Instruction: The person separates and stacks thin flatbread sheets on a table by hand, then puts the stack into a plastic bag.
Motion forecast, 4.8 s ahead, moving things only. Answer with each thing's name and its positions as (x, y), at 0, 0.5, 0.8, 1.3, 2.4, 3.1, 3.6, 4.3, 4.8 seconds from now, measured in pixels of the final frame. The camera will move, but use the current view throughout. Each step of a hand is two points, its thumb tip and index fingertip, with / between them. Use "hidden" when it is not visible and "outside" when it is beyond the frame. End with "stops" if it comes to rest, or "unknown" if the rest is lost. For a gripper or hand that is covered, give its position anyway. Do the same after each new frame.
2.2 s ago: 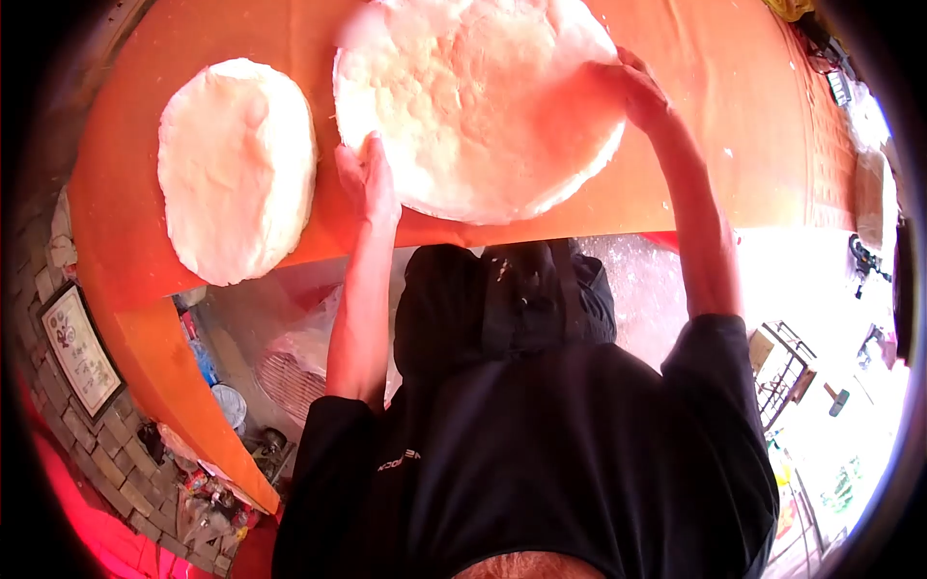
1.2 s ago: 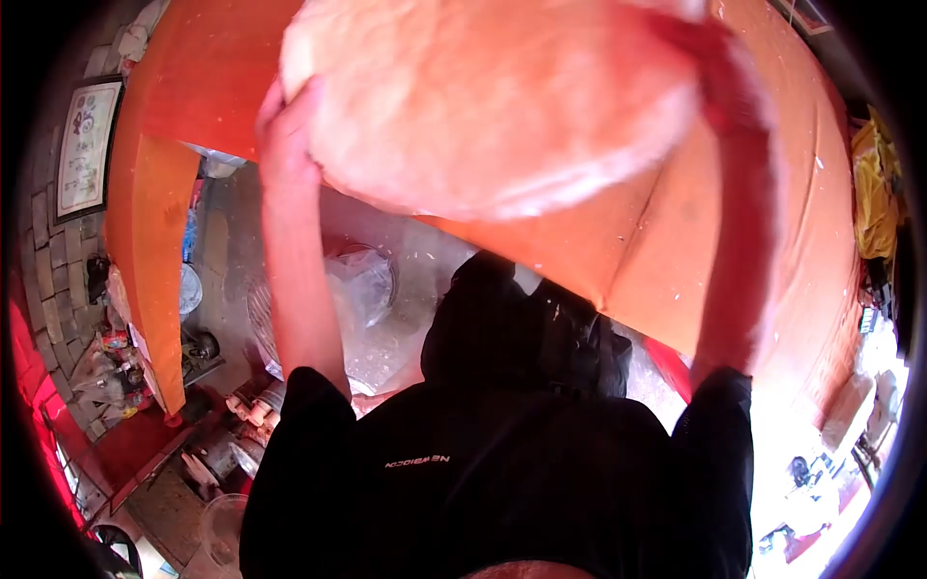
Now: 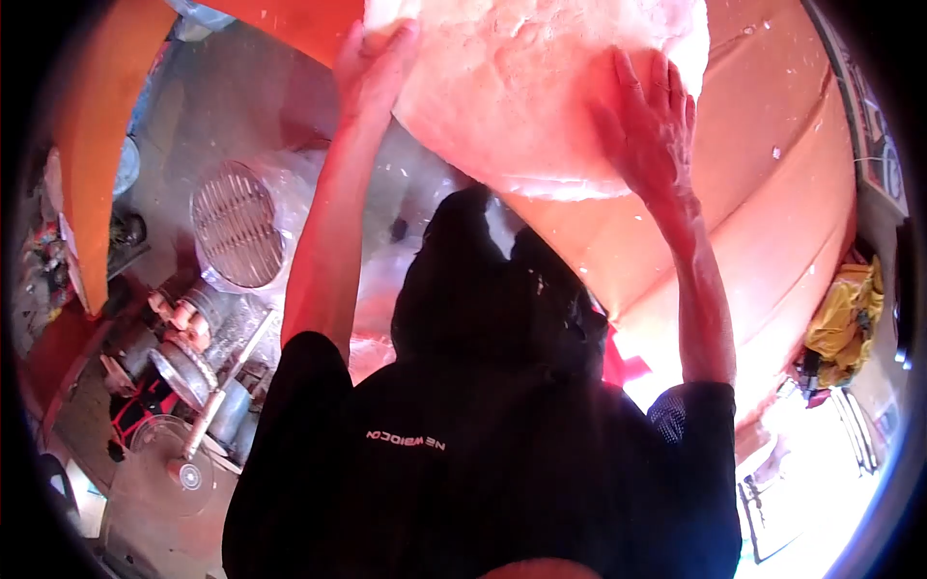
stack of round thin flatbread sheets: (539, 69) (543, 46) (537, 53) (542, 70) (543, 38) (538, 35) (526, 51) (569, 49) (549, 48)
left hand: (410, 29)/(393, 20) (410, 24)/(393, 22) (409, 28)/(389, 20) (423, 44)/(399, 30) outside outside outside outside outside
right hand: (605, 97)/(624, 53) outside outside outside (685, 176)/(668, 182) (666, 220)/(647, 178) (683, 230)/(672, 189) (719, 175)/(708, 136) (716, 169)/(703, 133)

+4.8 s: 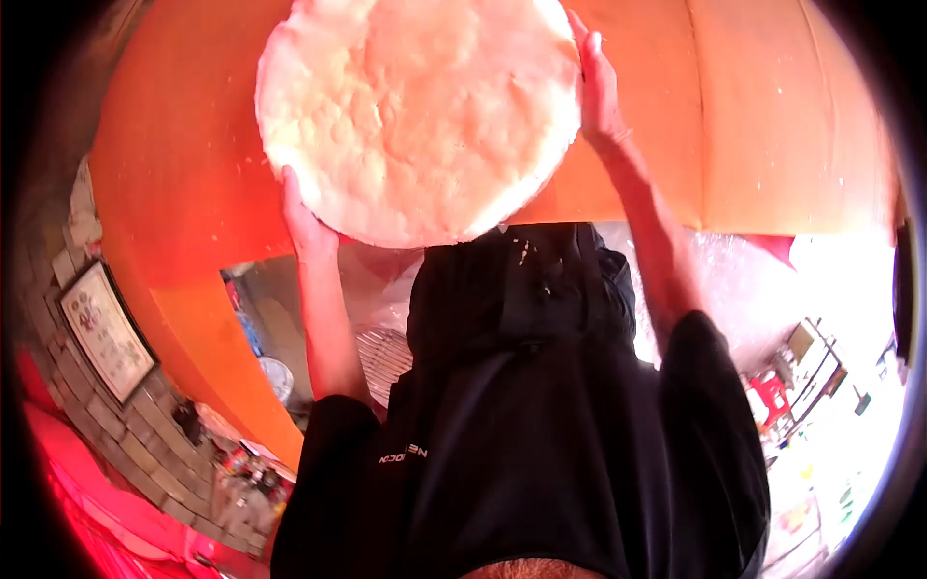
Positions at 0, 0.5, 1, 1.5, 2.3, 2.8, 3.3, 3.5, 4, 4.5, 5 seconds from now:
stack of round thin flatbread sheets: (417, 104) (450, 106) (392, 107) (408, 89) (408, 89) (408, 89) (408, 89) (408, 89) (408, 89) (406, 97) (409, 99)
round slatted steamer rack: (381, 362) (381, 362) (381, 362) (381, 362) (381, 362) (387, 367) (369, 389) (328, 405) (215, 245) (240, 292) (240, 292)
left hand: (282, 169)/(300, 148) (317, 168)/(308, 168) (311, 235)/(289, 240) (535, 418)/(536, 425) (447, 384)/(447, 387) (438, 366)/(441, 358) (415, 394)/(409, 390) (371, 404)/(363, 399) (256, 266)/(257, 254) (356, 223)/(340, 210) (369, 216)/(343, 208)
right hand: (606, 32)/(574, 11) (529, 5)/outside (426, 179)/(378, 127) (436, 154)/(396, 107) (441, 139)/(404, 107) (427, 163)/(388, 125) (419, 166)/(380, 125) (426, 164)/(385, 116) (425, 163)/(389, 101) outside outside

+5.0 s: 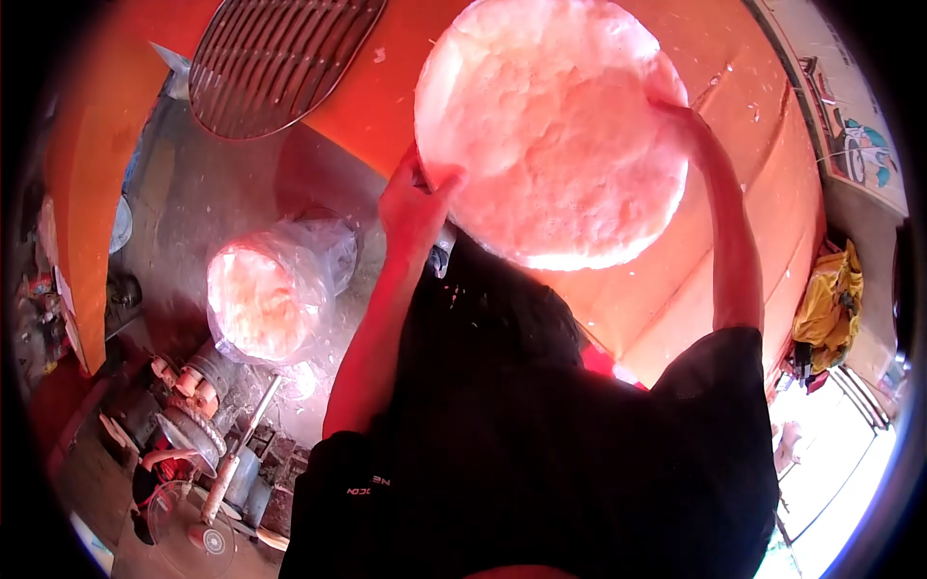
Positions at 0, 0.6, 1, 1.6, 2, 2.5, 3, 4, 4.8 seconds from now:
stack of round thin flatbread sheets: (550, 130) (552, 134) (552, 135) (534, 165) (526, 168) (523, 169) (530, 167) (247, 317) (263, 310)
left hand: (459, 175)/(430, 142) (463, 202)/(457, 206) (461, 202)/(460, 203) (424, 203)/(436, 199) (418, 208)/(424, 186) (417, 208)/(425, 187) (422, 211)/(425, 190) (241, 381)/(241, 369) (257, 370)/(261, 358)
right hand: (657, 99)/(647, 101) (662, 97)/(652, 96) (661, 94)/(647, 93) (650, 176)/(642, 168) (662, 137)/(644, 135) (652, 144)/(628, 134) (674, 135)/(649, 121) (209, 283)/(216, 275) (217, 262)/(221, 250)

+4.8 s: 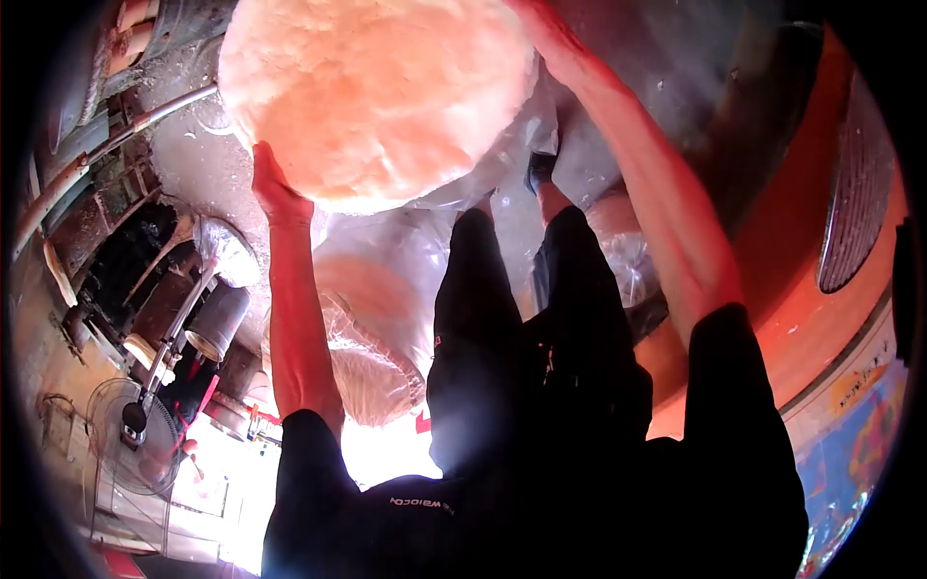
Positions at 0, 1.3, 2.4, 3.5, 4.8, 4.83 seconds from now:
large clear plastic bag: (471, 159) (449, 164) (400, 97) (389, 76) (356, 65) (353, 65)
left hand: (259, 146)/(276, 125) (382, 230)/(397, 232) (261, 145)/(266, 144) (229, 50)/(237, 56) (233, 79)/(237, 88) (230, 78)/(238, 87)
right hand: outside (562, 104)/(554, 127) outside outside (241, 19)/(251, 7) (242, 21)/(251, 12)

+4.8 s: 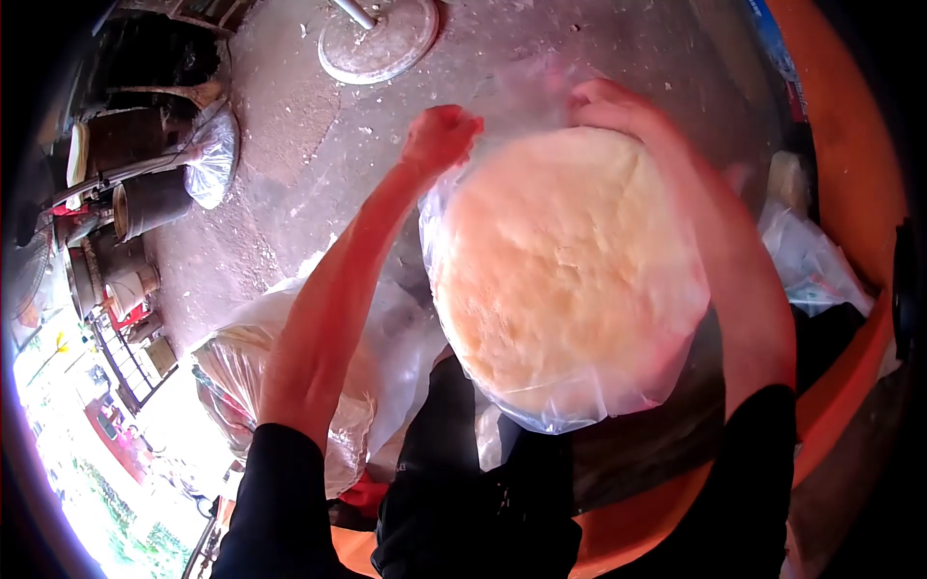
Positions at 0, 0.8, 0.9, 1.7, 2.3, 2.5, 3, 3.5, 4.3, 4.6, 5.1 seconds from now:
round slatted steamer rack: (737, 499) (737, 499) (737, 499) (737, 499) (737, 499) (737, 499) (737, 499) (737, 499) (609, 307) (567, 282) (567, 282)
large clear plastic bag: (565, 261) (569, 246) (569, 245) (579, 253) (564, 280) (554, 280) (549, 278) (566, 289) stops
left hand: (483, 121)/(471, 132) (502, 101)/(489, 108) (505, 104)/(489, 106) (436, 159)/(436, 141) (449, 216)/(419, 175) (485, 133)/(469, 120) (410, 227)/(417, 226) (450, 429)/(447, 421) (449, 502)/(449, 490) (335, 484)/(336, 476) (396, 498)/(393, 481)
right hand: (567, 115)/(571, 109) (588, 57)/(592, 61) (585, 52)/(589, 56) (646, 222)/(668, 197) (711, 162)/(711, 165) (697, 176)/(699, 183) (605, 430)/(623, 405) (714, 498)/(705, 474) (608, 448)/(598, 432) (582, 452)/(577, 441) (580, 471)/(584, 457)

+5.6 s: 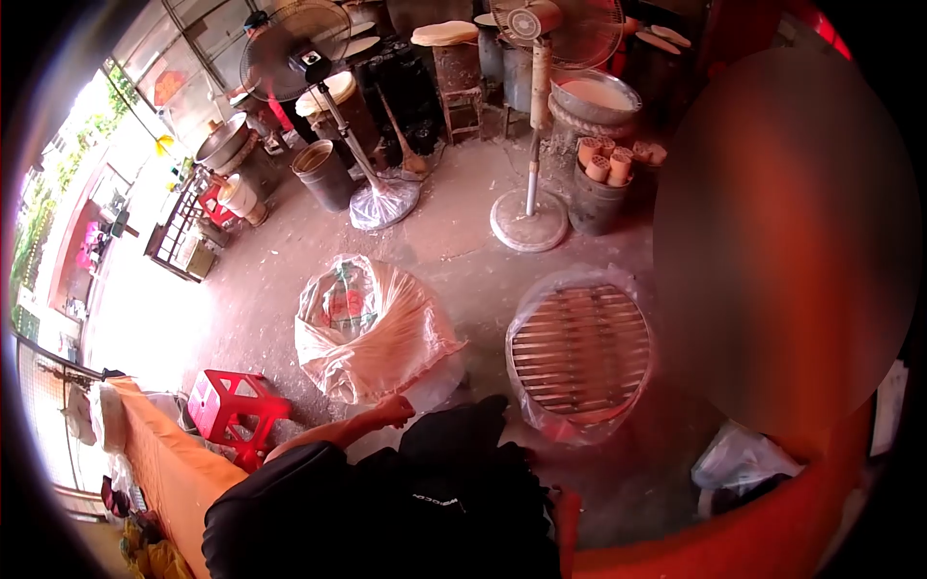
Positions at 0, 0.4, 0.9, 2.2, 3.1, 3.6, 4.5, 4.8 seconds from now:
left hand: (415, 411)/(411, 416) (371, 376)/(370, 374) (356, 367)/(346, 359) (441, 443)/(437, 445) (534, 463)/(526, 466) (597, 457)/(591, 462) (642, 336)/(641, 343) (649, 356)/(647, 356)
right hand: (546, 492)/(553, 487) (535, 500)/(541, 499) (498, 492)/(495, 501) (595, 517)/(600, 509) (667, 494)/(665, 490) (693, 491)/(692, 495) (717, 434)/(714, 437) (746, 405)/(744, 408)

